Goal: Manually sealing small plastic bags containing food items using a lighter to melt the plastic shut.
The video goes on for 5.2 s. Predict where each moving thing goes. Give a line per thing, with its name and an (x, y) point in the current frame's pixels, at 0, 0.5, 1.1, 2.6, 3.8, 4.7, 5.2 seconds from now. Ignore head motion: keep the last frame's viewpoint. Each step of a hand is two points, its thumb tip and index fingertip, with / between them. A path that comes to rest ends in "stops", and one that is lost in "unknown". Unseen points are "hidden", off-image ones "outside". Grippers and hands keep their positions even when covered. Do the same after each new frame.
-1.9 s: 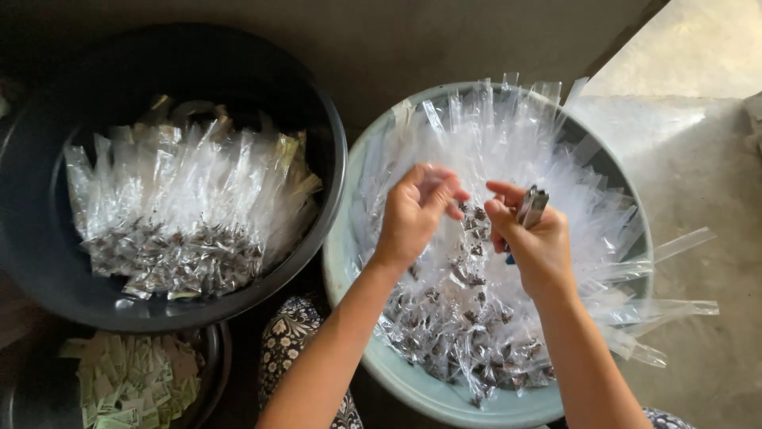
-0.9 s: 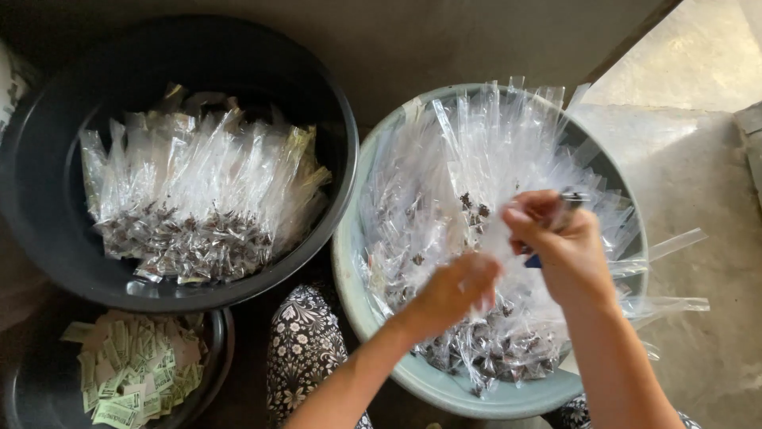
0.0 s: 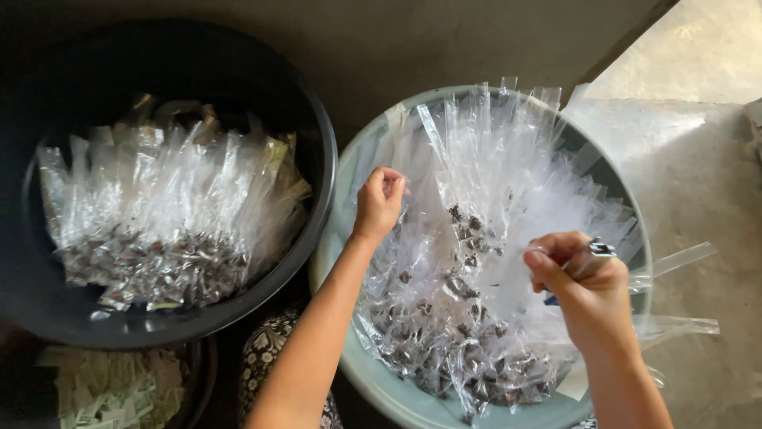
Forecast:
metal stapler with blue tip: (583, 265) (579, 276) (579, 273) (499, 276) (694, 331) (714, 327) (679, 303)
bunch of small clear spice bags: (506, 272) (497, 286) (502, 278) (443, 304) (233, 203) hidden hidden
bunch of small clear spice bags: hidden hidden hidden hidden hidden (513, 258) (569, 320)
left hand: (399, 179)/(400, 182) (395, 210)/(396, 214) (440, 194)/(438, 173) (460, 313)/(456, 335) (278, 228)/(235, 180) (513, 250)/(515, 247) (587, 315)/(574, 298)
right hand: (531, 257)/(535, 258) (527, 273)/(529, 279) (529, 268)/(533, 275) (499, 240)/(464, 258) (655, 341)/(694, 375) (657, 299)/(661, 294) (616, 294)/(610, 267)

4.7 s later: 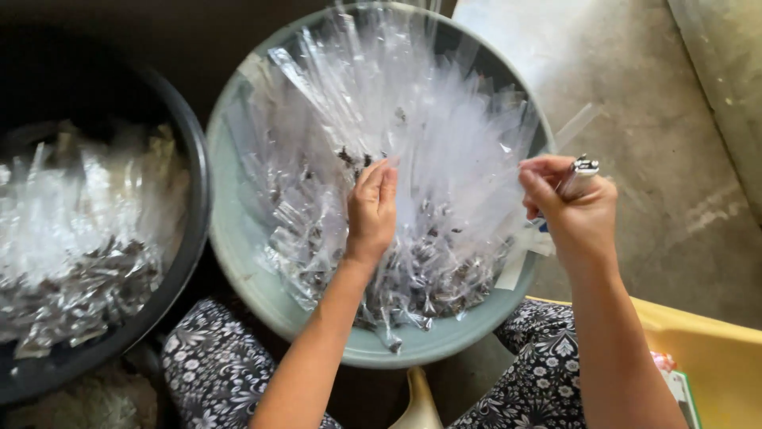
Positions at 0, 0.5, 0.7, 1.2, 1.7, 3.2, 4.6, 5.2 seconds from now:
metal stapler with blue tip: (574, 182) (504, 171) (518, 178) (525, 174) (582, 174) (445, 169) (390, 190) (429, 157)
bunch of small clear spice bags: (395, 179) (408, 223) (424, 213) (457, 240) (473, 161) (352, 221) (359, 242) (23, 218)
left hand: (390, 171)/(396, 167) (419, 213)/(409, 200) (370, 196)/(398, 199) (455, 282)/(455, 294) (392, 117)/(343, 95) (293, 224)/(338, 209) (371, 252)/(380, 273) (48, 254)/(41, 250)
right hand: (522, 173)/(527, 168) (447, 182)/(445, 158) (459, 173)/(459, 170) (470, 190)/(472, 176) (518, 162)/(522, 170) (386, 178)/(388, 164) (372, 159)/(365, 193) (402, 165)/(406, 165)

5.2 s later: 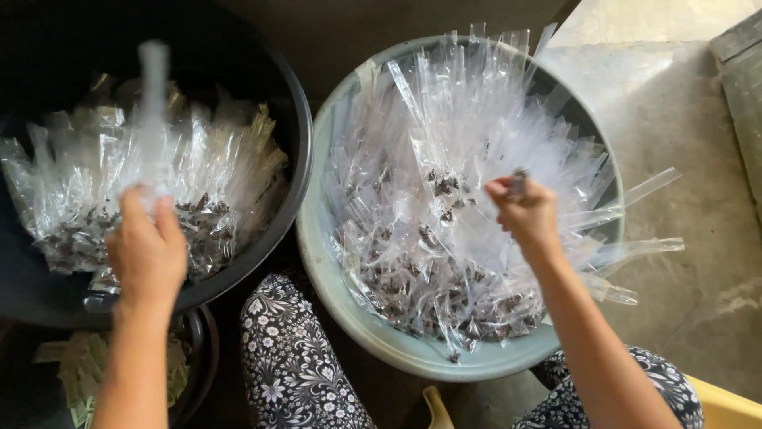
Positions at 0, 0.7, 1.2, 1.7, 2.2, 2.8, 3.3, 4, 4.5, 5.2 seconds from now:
metal stapler with blue tip: (518, 186) (568, 211) (594, 194) (589, 181) (579, 179) (636, 191) (657, 211) (565, 203) (561, 198) (529, 181)
bunch of small clear spice bags: hidden (408, 108) (433, 97) (490, 210) (493, 222) (536, 236) (558, 185) (501, 232) (478, 237) (465, 265)
left hand: (163, 199)/(153, 194) (439, 88)/(387, 87) (454, 93)/(459, 94) (451, 178)/(467, 191) (473, 223)/(487, 184) (525, 285)/(521, 299) (416, 141)/(418, 140) (492, 220)/(498, 214) (477, 235)/(486, 268) (472, 293)/(466, 306)
right hand: (490, 188)/(491, 189) (531, 211)/(527, 210) (545, 189)/(546, 174) (530, 167)/(530, 161) (519, 176)/(518, 165) (565, 198)/(570, 187) (592, 195)/(595, 198) (511, 217)/(509, 180) (495, 216)/(501, 183) (525, 142)/(504, 191)

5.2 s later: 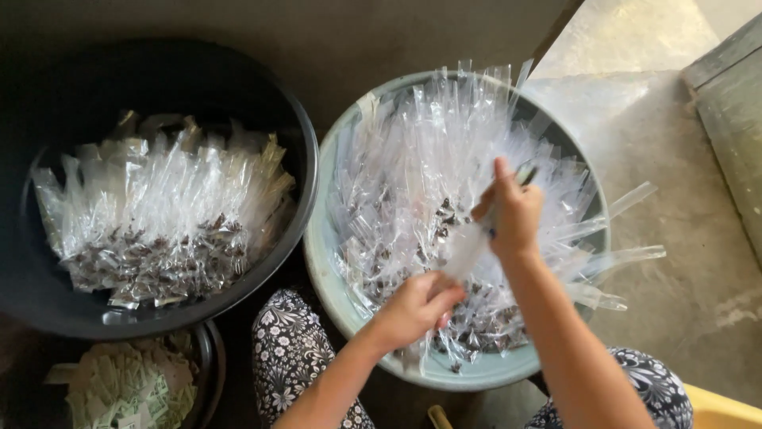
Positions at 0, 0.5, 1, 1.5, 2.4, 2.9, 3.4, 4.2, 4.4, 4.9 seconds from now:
metal stapler with blue tip: (510, 193) (483, 218) (591, 200) (605, 219) (560, 221) (523, 224) (536, 224) (598, 227) (600, 225) (558, 209)
bunch of small clear spice bags: (454, 268) (179, 205) (201, 188) hidden hidden hidden hidden hidden hidden hidden
bunch of small clear spice bags: hidden hidden hidden (482, 200) (485, 241) (485, 254) (484, 256) (514, 236) (516, 221) (474, 249)
left hand: (462, 295)/(457, 307) (194, 239)/(175, 220) (463, 250)/(446, 224) (483, 191)/(481, 192) (433, 197)/(438, 172) (469, 247)/(509, 148) (462, 240)/(477, 157) (405, 216)/(385, 196) (400, 204)/(401, 211) (453, 196)/(447, 171)
right hand: (503, 159)/(488, 203) (470, 227)/(472, 226) (557, 200)/(560, 189) (558, 215)/(564, 207) (509, 224)/(515, 218) (490, 247)/(484, 215) (490, 244)/(487, 213) (541, 228)/(550, 228) (545, 224)/(556, 225) (504, 214)/(504, 193)

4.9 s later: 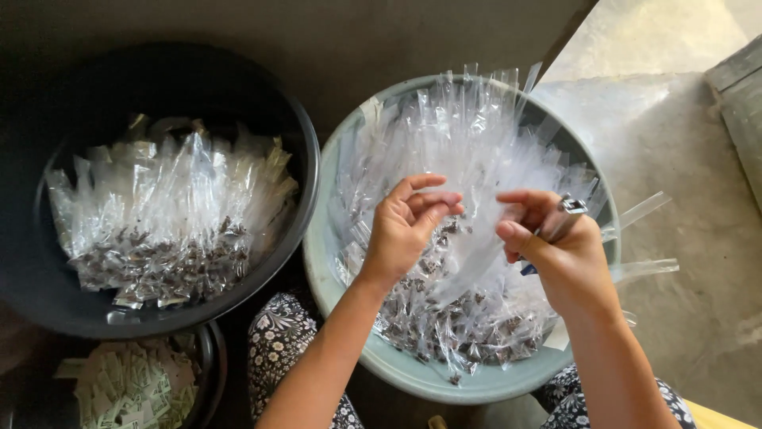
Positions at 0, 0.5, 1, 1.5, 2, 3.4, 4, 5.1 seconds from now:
metal stapler with blue tip: (557, 223) (556, 222) (518, 219) (479, 236) (558, 205) (596, 227) (576, 228) (544, 225)
bunch of small clear spice bags: (470, 262) (464, 255) (451, 257) (430, 260) (283, 238) hidden hidden hidden
bunch of small clear spice bags: hidden hidden hidden hidden hidden (493, 229) (498, 248) (476, 255)
left hand: (451, 207)/(445, 181) (428, 231)/(425, 192) (460, 260)/(476, 289) (443, 265)/(442, 288) (282, 256)/(291, 254) (486, 180)/(489, 185) (461, 197)/(460, 189) (475, 231)/(461, 226)
right hand: (501, 227)/(503, 205) (497, 229)/(501, 218) (468, 231)/(474, 223) (475, 210)/(445, 219) (545, 178)/(537, 199) (549, 218)/(553, 205) (523, 230)/(529, 222) (495, 226)/(498, 217)

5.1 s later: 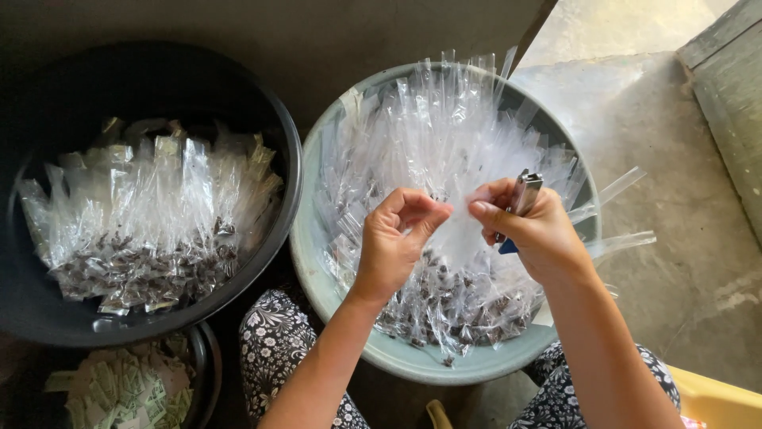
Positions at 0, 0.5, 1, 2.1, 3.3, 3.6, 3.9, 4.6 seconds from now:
metal stapler with blue tip: (520, 203) (520, 214) (512, 199) (563, 189) (640, 182) (598, 184) (628, 163) (586, 184)
bunch of small clear spice bags: (456, 236) (457, 238) (454, 239) (344, 258) (199, 179) hidden hidden hidden
bunch of small clear spice bags: hidden hidden hidden hidden (479, 204) (496, 202) (517, 190) (488, 213)
left hand: (453, 212)/(439, 208) (425, 200)/(420, 189) (463, 236)/(469, 266) (337, 290)/(357, 274) (472, 190)/(477, 196) (483, 168)/(483, 166) (462, 202)/(475, 204) (411, 178)/(432, 178)
right hand: (474, 207)/(476, 198) (471, 230)/(471, 197) (460, 214)/(469, 206) (554, 161)/(546, 183) (595, 169)/(599, 166) (548, 179)/(556, 151) (585, 140)/(590, 146) (531, 185)/(535, 174)

